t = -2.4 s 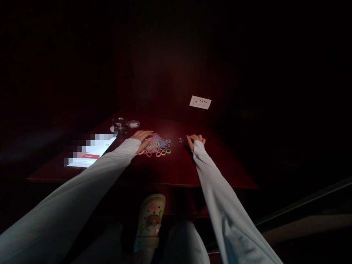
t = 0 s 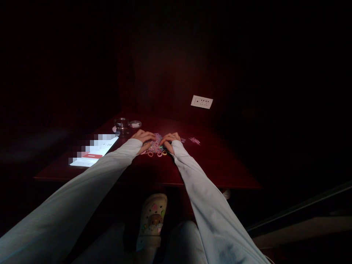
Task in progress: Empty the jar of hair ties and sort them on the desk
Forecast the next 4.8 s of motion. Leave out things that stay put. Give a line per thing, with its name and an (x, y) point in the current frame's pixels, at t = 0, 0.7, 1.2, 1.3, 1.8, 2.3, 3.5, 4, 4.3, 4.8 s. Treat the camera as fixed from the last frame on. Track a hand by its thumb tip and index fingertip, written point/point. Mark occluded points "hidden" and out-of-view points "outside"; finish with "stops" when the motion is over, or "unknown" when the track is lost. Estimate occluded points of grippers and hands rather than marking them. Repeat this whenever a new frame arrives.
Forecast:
small pink hair tie: hidden hidden (162, 140) (162, 139) (162, 137) (198, 133) hidden hidden hidden hidden
left hand: (151, 142)/(156, 140) (152, 145)/(155, 143) (152, 145)/(155, 144) (152, 145)/(155, 143) (153, 143)/(156, 141) (153, 144)/(156, 142) (148, 139)/(152, 132) (150, 139)/(154, 137) (152, 144)/(158, 141) (152, 141)/(156, 141)
right hand: (162, 141)/(158, 144) (157, 144)/(157, 143) (159, 140)/(159, 140) (159, 139)/(159, 139) (161, 137)/(160, 138) (199, 133)/(198, 134) (163, 137)/(161, 133) (160, 140)/(159, 138) (168, 137)/(162, 136) (176, 138)/(170, 139)

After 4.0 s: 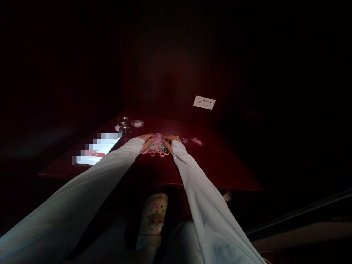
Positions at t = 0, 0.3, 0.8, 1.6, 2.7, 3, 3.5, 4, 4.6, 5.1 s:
left hand: (152, 139)/(156, 137) (155, 143)/(160, 141) (154, 141)/(158, 141) (140, 137)/(151, 133) (146, 139)/(153, 141) (151, 145)/(153, 144) (153, 145)/(153, 145) (152, 136)/(151, 138) (154, 139)/(154, 140) (154, 139)/(154, 140)
right hand: (162, 140)/(161, 138) (171, 137)/(164, 136) (178, 138)/(172, 140) (168, 141)/(162, 144) (166, 140)/(158, 143) (164, 141)/(158, 145) (164, 142)/(159, 146) (165, 140)/(160, 140) (154, 140)/(155, 141) (154, 140)/(156, 141)

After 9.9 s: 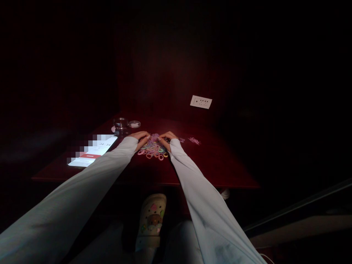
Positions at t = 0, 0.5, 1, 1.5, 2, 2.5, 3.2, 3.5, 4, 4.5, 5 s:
small pink hair tie: (157, 137) (195, 133) (200, 139) hidden hidden hidden hidden hidden hidden hidden hidden
left hand: (149, 136)/(150, 140) (148, 135)/(150, 140) (148, 135)/(150, 140) (142, 130)/(145, 133) (139, 137)/(145, 136) (145, 142)/(149, 139) (151, 145)/(155, 142) (151, 145)/(156, 142) (151, 144)/(156, 140) stops
right hand: (156, 137)/(156, 139) (197, 134)/(196, 136) (201, 138)/(200, 141) (180, 134)/(178, 137) (155, 137)/(152, 143) (162, 139)/(159, 137) (161, 143)/(156, 140) (161, 143)/(155, 140) (161, 139)/(157, 138) (158, 138)/(157, 141) (158, 141)/(158, 141)

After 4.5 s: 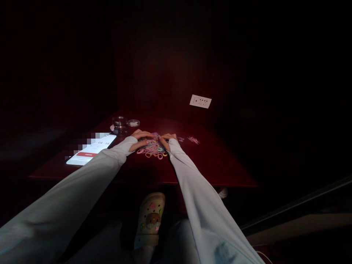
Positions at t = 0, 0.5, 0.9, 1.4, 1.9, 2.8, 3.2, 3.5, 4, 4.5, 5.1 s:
small pink hair tie: (159, 136) (158, 139) (169, 134) (199, 138) (199, 139) (199, 141) hidden hidden hidden hidden hidden
left hand: (149, 141)/(155, 138) (149, 141)/(155, 137) (150, 143)/(154, 139) (151, 143)/(154, 140) (151, 143)/(154, 141) (151, 143)/(154, 141) (149, 140)/(152, 138) (140, 138)/(150, 136) (147, 138)/(152, 136) (146, 137)/(151, 135) (139, 138)/(147, 132)
right hand: (157, 137)/(156, 140) (157, 140)/(157, 140) (170, 135)/(169, 136) (200, 139)/(200, 142) unknown

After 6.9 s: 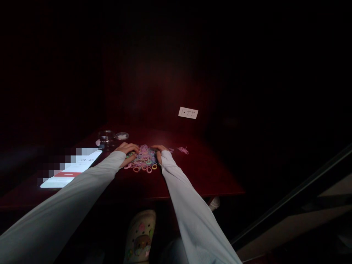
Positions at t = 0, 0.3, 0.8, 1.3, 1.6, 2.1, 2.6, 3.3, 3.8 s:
right hand: (157, 152)/(150, 147) (153, 153)/(144, 156) (153, 154)/(143, 152) (151, 153)/(143, 158) (152, 153)/(144, 157) (152, 152)/(147, 150) stops

